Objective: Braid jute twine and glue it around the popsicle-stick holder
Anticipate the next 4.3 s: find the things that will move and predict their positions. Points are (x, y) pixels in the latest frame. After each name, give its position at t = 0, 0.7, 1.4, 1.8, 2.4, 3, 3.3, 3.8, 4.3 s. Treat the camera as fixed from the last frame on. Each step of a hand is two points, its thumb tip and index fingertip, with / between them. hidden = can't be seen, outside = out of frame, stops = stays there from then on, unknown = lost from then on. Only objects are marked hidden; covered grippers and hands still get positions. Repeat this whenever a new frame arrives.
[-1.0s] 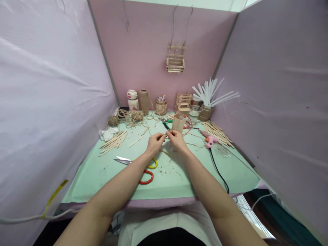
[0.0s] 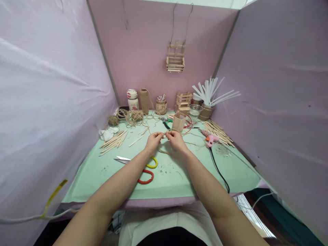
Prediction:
braided jute twine: (165, 135) (165, 134) (164, 134) (170, 141) (168, 135) (171, 133) (179, 126) (184, 108) (180, 113)
left hand: (165, 134)/(164, 136) (165, 133)/(165, 134) (165, 133)/(164, 135) (170, 139)/(170, 143) (167, 135)/(168, 138) (170, 133)/(170, 135) (180, 126)/(178, 130) (173, 106)/(174, 107) (170, 111)/(171, 112)
right hand: (166, 133)/(164, 136) (166, 133)/(164, 134) (165, 133)/(165, 134) (171, 131)/(171, 133) (175, 126)/(173, 126) (179, 129)/(177, 129) (182, 126)/(178, 126) (198, 110)/(194, 112) (192, 116)/(189, 118)

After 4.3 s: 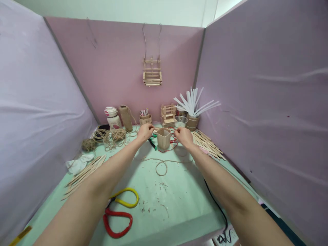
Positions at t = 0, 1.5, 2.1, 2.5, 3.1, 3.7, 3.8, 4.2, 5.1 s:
braided jute twine: (164, 128) (158, 136) (157, 125) (139, 141) (147, 159) (145, 155) (145, 157) (145, 156) (145, 154)
left hand: (154, 128)/(155, 128) (157, 139)/(157, 144) (150, 133)/(152, 135) (136, 151)/(134, 153) (146, 160)/(146, 158) (144, 156)/(142, 158) (145, 157)/(144, 161) (145, 158)/(146, 160) (142, 156)/(144, 156)
right hand: (177, 131)/(175, 133) (166, 137)/(168, 141) (173, 130)/(172, 133) (155, 141)/(155, 146) (146, 159)/(149, 164) (146, 153)/(149, 153) stops

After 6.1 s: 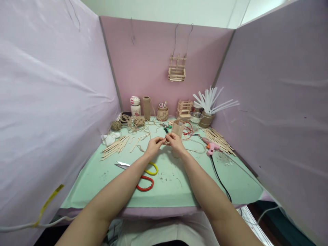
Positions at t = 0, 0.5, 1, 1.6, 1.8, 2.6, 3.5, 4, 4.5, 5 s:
left hand: (166, 141)/(166, 141) (162, 137)/(162, 138) (160, 137)/(161, 138) (162, 139)/(164, 140) (162, 140)/(164, 140) (163, 140)/(164, 141) (162, 141)/(163, 142) (163, 139)/(163, 141) stops
right hand: (166, 134)/(167, 137) (166, 134)/(166, 139) (163, 138)/(160, 135) (164, 137)/(161, 136) (163, 137)/(162, 137) (163, 138)/(162, 140) stops

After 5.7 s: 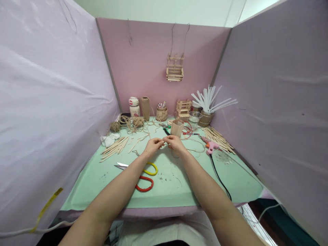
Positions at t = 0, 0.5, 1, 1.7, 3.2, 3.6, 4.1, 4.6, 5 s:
right hand: (163, 138)/(164, 140) (169, 133)/(171, 136) (172, 129)/(169, 133) (169, 136)/(168, 138) (165, 138)/(162, 139) (163, 137)/(164, 137) (164, 136)/(164, 137) (164, 137)/(164, 138) (163, 138)/(164, 141)

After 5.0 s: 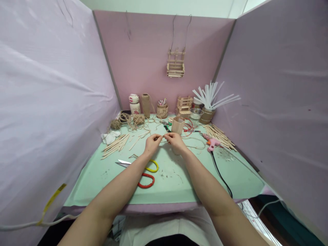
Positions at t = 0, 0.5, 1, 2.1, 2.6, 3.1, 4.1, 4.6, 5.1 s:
braided jute twine: (163, 137) (162, 137) (164, 136) (162, 136) (169, 138) (166, 134) (152, 126) (165, 136) (163, 135)
scissors with red and yellow handles: (142, 172) (142, 172) (142, 172) (142, 172) (142, 172) (142, 172) (147, 141) (144, 139) (144, 139)
left hand: (162, 137)/(163, 138) (161, 138)/(162, 139) (164, 136)/(164, 137) (163, 136)/(162, 136) (168, 141)/(167, 144) (163, 134)/(164, 137) (154, 125)/(155, 127) (165, 134)/(165, 135) (162, 137)/(163, 136)
right hand: (164, 135)/(164, 138) (163, 136)/(162, 137) (164, 135)/(163, 137) (164, 135)/(163, 137) (169, 132)/(169, 135) (167, 130)/(168, 134) (155, 142)/(158, 138) (164, 138)/(165, 141) (164, 135)/(165, 133)

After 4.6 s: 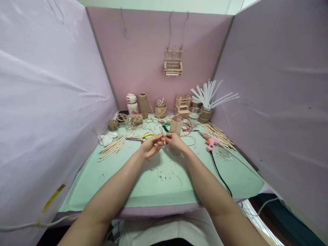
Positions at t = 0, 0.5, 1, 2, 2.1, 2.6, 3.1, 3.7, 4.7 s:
left hand: (163, 135)/(163, 136) (161, 137)/(161, 136) (159, 135)/(160, 136) (162, 138)/(163, 139) (162, 138)/(164, 139) (161, 140)/(164, 141) (162, 139)/(162, 142) (162, 135)/(161, 140) (168, 141)/(168, 144)
right hand: (163, 138)/(163, 142) (163, 136)/(163, 133) (163, 134)/(164, 134) (163, 135)/(161, 134) (162, 135)/(161, 134) (161, 137)/(162, 138) (161, 136)/(163, 139) (161, 135)/(161, 137) (172, 129)/(172, 133)

